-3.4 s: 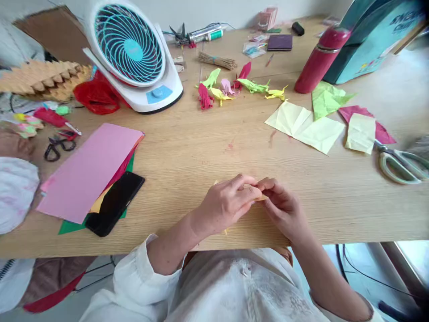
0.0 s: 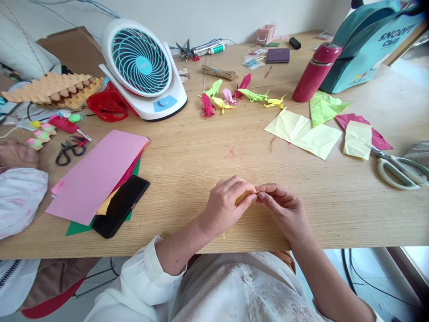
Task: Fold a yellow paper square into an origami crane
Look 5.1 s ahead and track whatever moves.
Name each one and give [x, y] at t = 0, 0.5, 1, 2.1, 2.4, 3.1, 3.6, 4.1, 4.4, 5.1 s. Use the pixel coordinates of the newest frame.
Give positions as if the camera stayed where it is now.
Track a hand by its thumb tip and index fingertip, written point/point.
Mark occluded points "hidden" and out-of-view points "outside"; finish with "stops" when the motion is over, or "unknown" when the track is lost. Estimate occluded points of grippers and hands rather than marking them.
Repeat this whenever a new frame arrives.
yellow folded origami paper: [241, 199] [240, 197] [240, 198] [234, 217] [239, 194] [241, 211] [241, 201] [240, 195] [244, 194] [240, 195]
left hand: [254, 193]/[254, 196] [252, 192]/[254, 195] [252, 191]/[253, 195] [245, 194]/[247, 197] [236, 173]/[231, 176] [252, 194]/[251, 197] [242, 192]/[238, 191] [247, 189]/[249, 186] [248, 189]/[249, 187] [237, 185]/[242, 182]
right hand: [259, 194]/[255, 194] [259, 196]/[254, 192] [257, 195]/[256, 194] [257, 192]/[256, 196] [255, 194]/[250, 193] [246, 195]/[245, 196] [246, 197]/[240, 183] [246, 198]/[242, 180] [247, 197]/[245, 179] [255, 200]/[252, 187]

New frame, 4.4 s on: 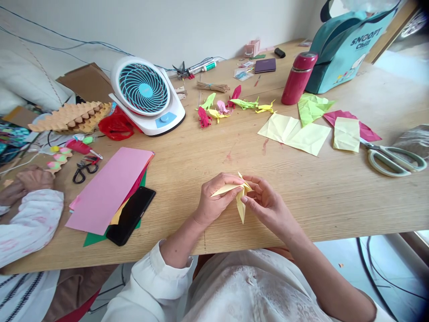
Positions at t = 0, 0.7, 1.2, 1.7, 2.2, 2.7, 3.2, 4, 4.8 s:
yellow folded origami paper: [240, 193] [236, 195] [238, 201] [237, 201] [237, 200] [237, 200] [241, 202] [243, 207] [246, 207]
left hand: [242, 189]/[244, 186] [234, 186]/[238, 183] [245, 192]/[244, 182] [247, 193]/[245, 189] [247, 193]/[245, 190] [246, 193]/[245, 189] [245, 191]/[247, 187] [239, 190]/[248, 189] [237, 191]/[244, 190]
right hand: [242, 196]/[241, 180] [251, 198]/[247, 187] [249, 210]/[237, 208] [249, 216]/[235, 212] [248, 221]/[234, 224] [247, 224]/[237, 228] [243, 206]/[241, 211] [248, 196]/[244, 198] [248, 195]/[246, 198]

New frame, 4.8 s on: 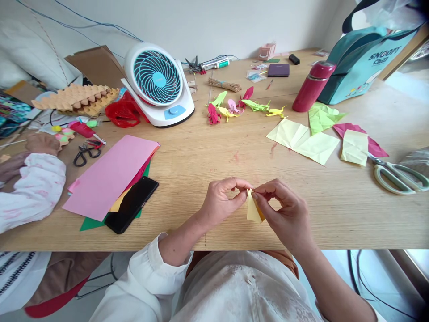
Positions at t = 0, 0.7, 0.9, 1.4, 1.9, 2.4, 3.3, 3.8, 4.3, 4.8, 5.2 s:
yellow folded origami paper: [253, 207] [253, 205] [253, 206] [252, 205] [251, 204] [248, 200] [247, 199] [253, 193] [252, 198] stops
left hand: [245, 191]/[252, 191] [246, 190]/[253, 192] [250, 191]/[254, 192] [249, 191]/[253, 192] [247, 190]/[249, 194] [244, 189]/[247, 193] [242, 189]/[246, 191] [247, 199]/[252, 202] [243, 196]/[248, 197] [242, 195]/[245, 197] [247, 198]/[250, 201]
right hand: [256, 195]/[255, 198] [259, 194]/[257, 198] [259, 194]/[257, 197] [258, 195]/[256, 198] [256, 196]/[255, 197] [255, 197]/[254, 196] [254, 196]/[252, 197] [263, 191]/[262, 186] [260, 196]/[257, 196] stops

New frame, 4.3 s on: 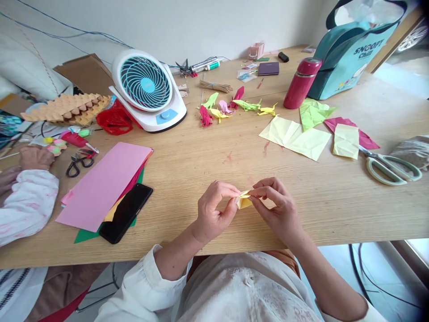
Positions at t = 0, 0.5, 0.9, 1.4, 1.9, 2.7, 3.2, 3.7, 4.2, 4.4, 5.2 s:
yellow folded origami paper: [244, 199] [244, 200] [245, 201] [247, 204] [245, 196] [246, 199] [245, 199] [245, 201] [250, 204] [249, 205] [253, 206]
left hand: [235, 198]/[239, 199] [234, 197]/[237, 199] [238, 199]/[241, 203] [240, 202]/[244, 206] [242, 204]/[245, 209] [256, 226]/[258, 229] [255, 224]/[255, 228] [252, 222]/[256, 224] [256, 225]/[263, 226] [262, 234]/[262, 229] [247, 215]/[261, 206]
right hand: [252, 196]/[249, 197] [256, 196]/[252, 196] [255, 194]/[251, 194] [253, 198]/[246, 201] [253, 191]/[247, 193] [266, 217]/[253, 211] [267, 218]/[252, 211] [268, 219]/[260, 218] [264, 222]/[258, 222] [263, 223]/[259, 225] [267, 225]/[263, 230]

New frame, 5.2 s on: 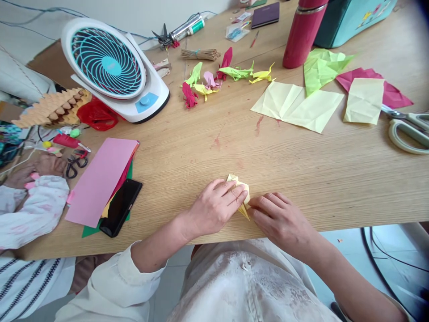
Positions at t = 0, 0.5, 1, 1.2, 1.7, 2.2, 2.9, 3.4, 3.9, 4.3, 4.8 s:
yellow folded origami paper: [242, 194] [243, 198] [242, 205] [241, 206] [238, 198] [236, 197] [234, 197] [241, 206] [244, 213] stops
left hand: [235, 204]/[250, 194] [238, 194]/[247, 188] [237, 199]/[250, 194] [239, 202]/[251, 197] [248, 240]/[250, 213] [249, 230]/[248, 206] [247, 222]/[246, 200] [243, 215]/[246, 197] [238, 212]/[244, 199] stops
right hand: [256, 214]/[253, 219] [259, 212]/[251, 213] [262, 218]/[250, 217] [262, 218]/[250, 217] [258, 220]/[251, 222] [256, 222]/[256, 227] [255, 224]/[257, 230] [256, 223]/[257, 229] [255, 223]/[256, 229] [260, 231]/[254, 231] [267, 227]/[257, 224]

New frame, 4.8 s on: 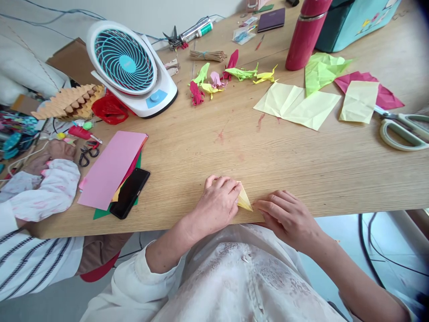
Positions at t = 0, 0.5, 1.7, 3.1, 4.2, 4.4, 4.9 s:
yellow folded origami paper: [243, 198] [240, 193] [240, 193] [238, 194] [244, 189] [243, 175] [235, 179]
left hand: [236, 199]/[243, 188] [236, 202]/[240, 186] [237, 203]/[238, 187] [245, 206]/[241, 185] [242, 177]/[234, 178] [241, 169]/[232, 168] [236, 169]/[233, 176]
right hand: [263, 211]/[253, 208] [253, 208]/[239, 201] [254, 208]/[241, 201] [254, 208]/[241, 202] [253, 189]/[249, 184] [250, 174]/[247, 178] [240, 175]/[237, 179]

